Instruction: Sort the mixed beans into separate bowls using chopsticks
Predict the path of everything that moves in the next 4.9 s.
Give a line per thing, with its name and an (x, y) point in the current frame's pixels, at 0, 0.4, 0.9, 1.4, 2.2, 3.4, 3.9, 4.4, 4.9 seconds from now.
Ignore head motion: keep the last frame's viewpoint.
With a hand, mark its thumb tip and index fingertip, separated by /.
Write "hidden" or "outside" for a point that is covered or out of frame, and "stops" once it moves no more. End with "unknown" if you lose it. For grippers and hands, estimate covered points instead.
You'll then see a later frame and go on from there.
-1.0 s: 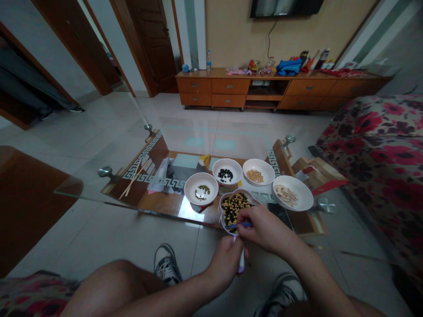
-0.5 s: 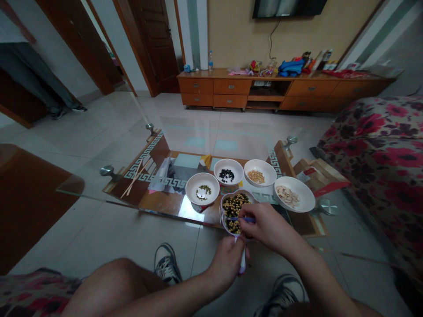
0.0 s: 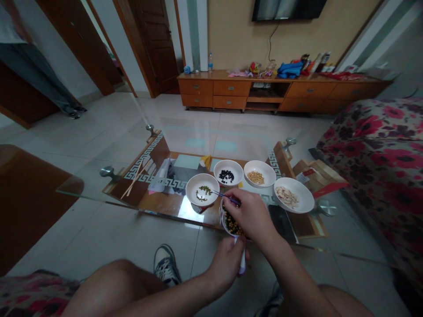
purple tweezers: (228, 197) (243, 199) (249, 208) (248, 215) (248, 218) (246, 218) (246, 217) (246, 209) (232, 199)
right hand: (226, 199)/(223, 199) (240, 200)/(237, 200) (249, 209)/(247, 210) (249, 217)/(249, 219) (248, 218)/(247, 222) (248, 219)/(249, 225) (248, 219)/(248, 225) (245, 211)/(242, 214) (229, 198)/(227, 198)

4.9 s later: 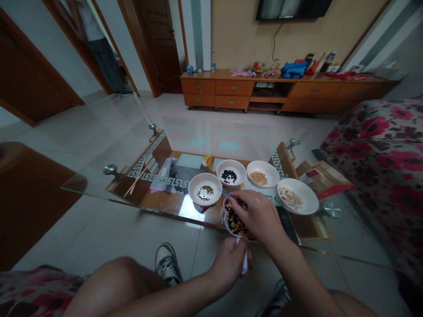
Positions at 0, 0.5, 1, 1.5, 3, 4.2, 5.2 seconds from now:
purple tweezers: (234, 199) (250, 210) (250, 213) (249, 216) (233, 200) (248, 213) (248, 213)
right hand: (232, 198)/(229, 197) (251, 210)/(249, 211) (251, 215)/(251, 217) (252, 216)/(251, 219) (232, 201)/(229, 202) (249, 214)/(247, 215) (250, 215)/(248, 219)

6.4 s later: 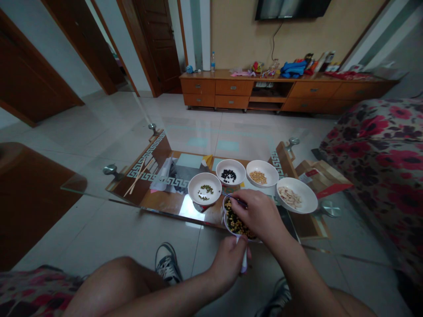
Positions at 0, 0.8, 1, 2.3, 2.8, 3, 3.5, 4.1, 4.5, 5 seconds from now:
purple tweezers: (236, 199) (250, 204) (251, 207) (248, 212) (248, 211) (248, 212) (248, 213) (248, 211) (243, 202) (239, 199)
right hand: (233, 199)/(231, 200) (250, 204)/(247, 206) (251, 208)/(249, 209) (250, 213)/(248, 218) (249, 212)/(248, 215) (249, 213)/(248, 217) (251, 213)/(250, 217) (250, 212)/(249, 217) (241, 203)/(239, 205) (237, 199)/(234, 199)

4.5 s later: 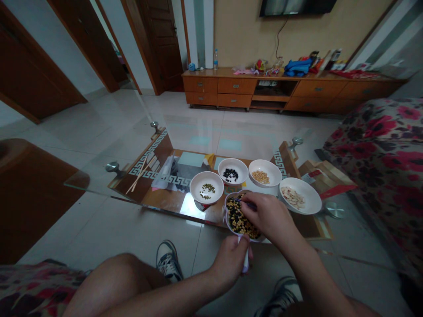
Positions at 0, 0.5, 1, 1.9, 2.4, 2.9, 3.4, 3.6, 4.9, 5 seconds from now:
purple tweezers: (245, 202) (242, 198) (255, 206) (254, 208) (254, 207) (241, 199) (232, 196) (243, 199) (251, 210) (251, 210)
right hand: (243, 202)/(241, 205) (239, 198)/(236, 198) (256, 207)/(253, 208) (255, 209)/(253, 212) (255, 207)/(253, 211) (239, 199)/(236, 199) (230, 198)/(229, 196) (240, 199)/(236, 197) (253, 211)/(250, 213) (253, 211)/(251, 214)

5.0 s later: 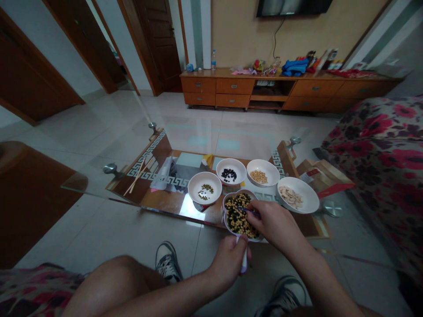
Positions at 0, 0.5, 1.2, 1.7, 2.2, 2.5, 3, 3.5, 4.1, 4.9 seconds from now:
purple tweezers: (250, 210) (250, 210) (250, 211) (245, 202) (239, 198) (246, 198) (247, 199) (257, 199) (217, 192) (209, 191)
flower-shaped handled bowl of mixed beans: (241, 215) (242, 215) (242, 215) (241, 215) (241, 217) (241, 216) (241, 216) (242, 213) (249, 211) (250, 213)
left hand: (246, 229)/(249, 256) (246, 229)/(248, 256) (246, 229)/(249, 256) (246, 229)/(249, 256) (247, 230)/(250, 256) (246, 230)/(248, 256) (246, 229)/(248, 254) (244, 227)/(246, 250) (251, 232)/(252, 251) (256, 234)/(260, 251)
right hand: (251, 211)/(249, 214) (251, 211)/(249, 214) (251, 211)/(248, 214) (243, 202)/(241, 204) (234, 199)/(232, 197) (244, 200)/(240, 196) (243, 199)/(240, 198) (254, 199)/(251, 199) (216, 193)/(214, 193) (210, 191)/(210, 194)

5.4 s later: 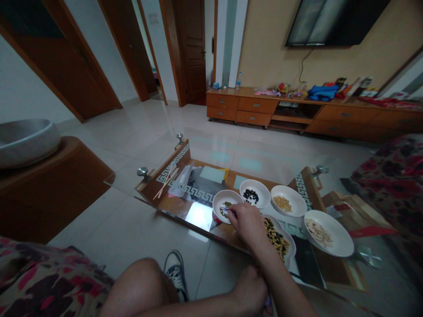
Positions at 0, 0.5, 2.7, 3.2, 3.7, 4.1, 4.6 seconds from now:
purple tweezers: (229, 210) (240, 206) (241, 210) stops
right hand: (230, 210)/(230, 214) (241, 207)/(238, 208) (242, 211)/(237, 213) stops

